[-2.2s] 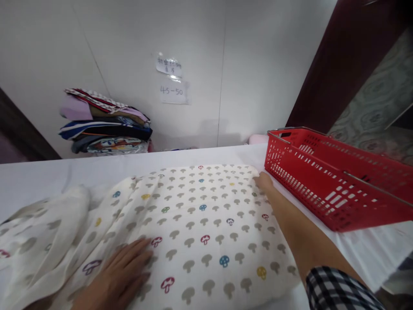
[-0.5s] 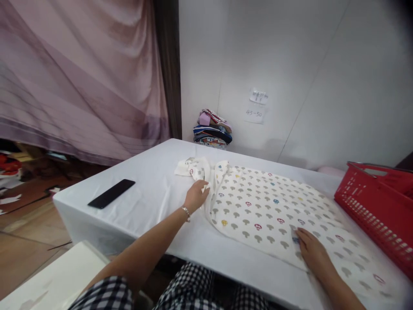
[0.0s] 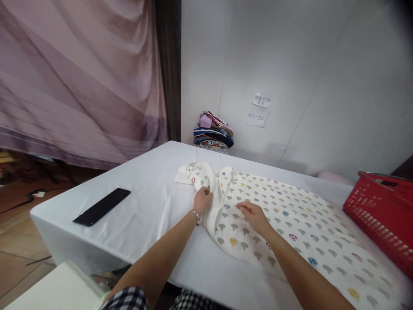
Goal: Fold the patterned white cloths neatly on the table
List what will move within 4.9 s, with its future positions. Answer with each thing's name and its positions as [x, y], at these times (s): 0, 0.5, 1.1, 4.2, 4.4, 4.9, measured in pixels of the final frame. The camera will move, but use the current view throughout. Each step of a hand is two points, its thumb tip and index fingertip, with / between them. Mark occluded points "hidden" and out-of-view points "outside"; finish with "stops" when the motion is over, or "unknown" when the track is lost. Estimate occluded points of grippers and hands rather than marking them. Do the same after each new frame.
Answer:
white mushroom-print cloth: [271, 215] [259, 206] [256, 203] [218, 204] [220, 205] [212, 207]
left hand: [210, 192]/[210, 191] [207, 166]/[207, 167] [199, 172]/[199, 167] [162, 245]/[172, 239] [167, 249]/[177, 244] [164, 248]/[177, 244]
right hand: [240, 207]/[235, 206] [217, 176]/[222, 176] [215, 168]/[213, 167] [209, 181]/[207, 174] [204, 173]/[205, 175] [188, 177]/[189, 175]

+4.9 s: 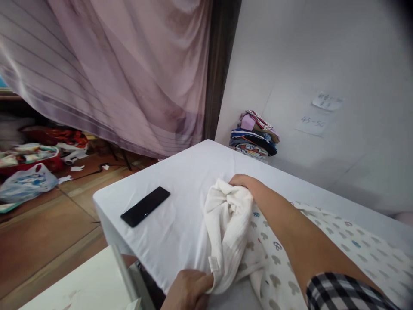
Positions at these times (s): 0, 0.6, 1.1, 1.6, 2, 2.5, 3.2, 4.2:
white mushroom-print cloth: [265, 245] [274, 239] [289, 248] [291, 251] [284, 246] [262, 227] [232, 216] [254, 200]
left hand: [207, 292]/[222, 290] [195, 272]/[208, 250] [196, 276]/[210, 253] [194, 265]/[201, 244] [175, 241]/[177, 223] [160, 202]/[161, 198] [169, 192]/[166, 191] [169, 193]/[169, 194]
right hand: [230, 188]/[231, 187] [245, 157]/[246, 155] [258, 168]/[259, 180] [271, 175]/[273, 177] [280, 138]/[275, 137] [261, 129]/[257, 124] [226, 142]/[226, 136] [198, 176]/[195, 176]

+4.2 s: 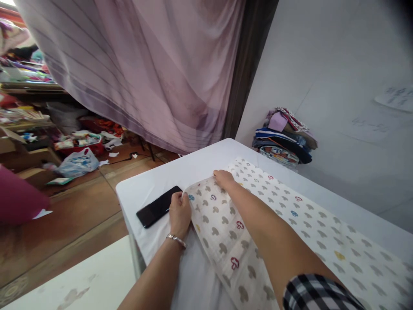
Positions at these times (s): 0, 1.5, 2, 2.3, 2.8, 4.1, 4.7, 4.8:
white mushroom-print cloth: [284, 220] [302, 247] [345, 305] outside outside outside outside outside
left hand: [186, 194]/[186, 195] [179, 192]/[177, 192] [179, 192]/[177, 190] [182, 193]/[179, 191] [197, 218]/[191, 208] [283, 266]/[279, 257] [261, 289]/[266, 290] [260, 295]/[266, 294]
right hand: [217, 178]/[214, 177] [208, 227]/[210, 209] outside/[245, 264] outside outside outside outside outside

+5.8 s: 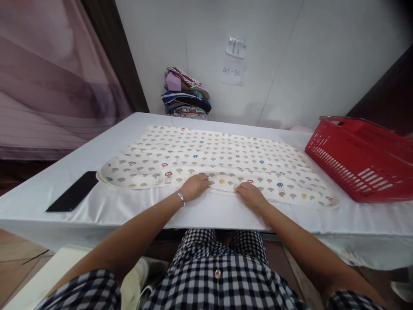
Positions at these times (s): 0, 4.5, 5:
right hand: [239, 192]/[236, 193] [303, 165]/[304, 169] [295, 153]/[300, 156]

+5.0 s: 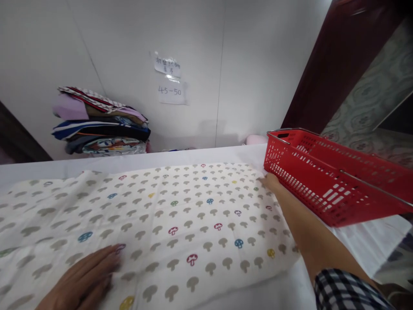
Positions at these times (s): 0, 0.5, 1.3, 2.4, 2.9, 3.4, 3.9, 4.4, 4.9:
white mushroom-print cloth: [158, 224] [160, 228] [151, 242] [132, 261] [134, 251] [137, 247] [134, 252] [135, 252] [134, 256]
right hand: [258, 177]/[264, 178] [265, 177]/[268, 175] outside outside/[152, 306] [162, 298]/[159, 298] outside outside outside outside

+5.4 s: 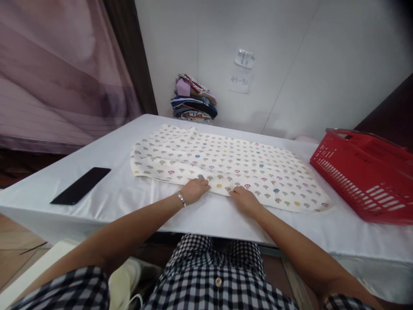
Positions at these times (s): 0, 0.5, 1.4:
left hand: [203, 190]/[208, 190] [197, 193]/[207, 193] [205, 197]/[204, 199]
right hand: [235, 198]/[229, 198] [224, 175]/[218, 170] [217, 147]/[220, 143]

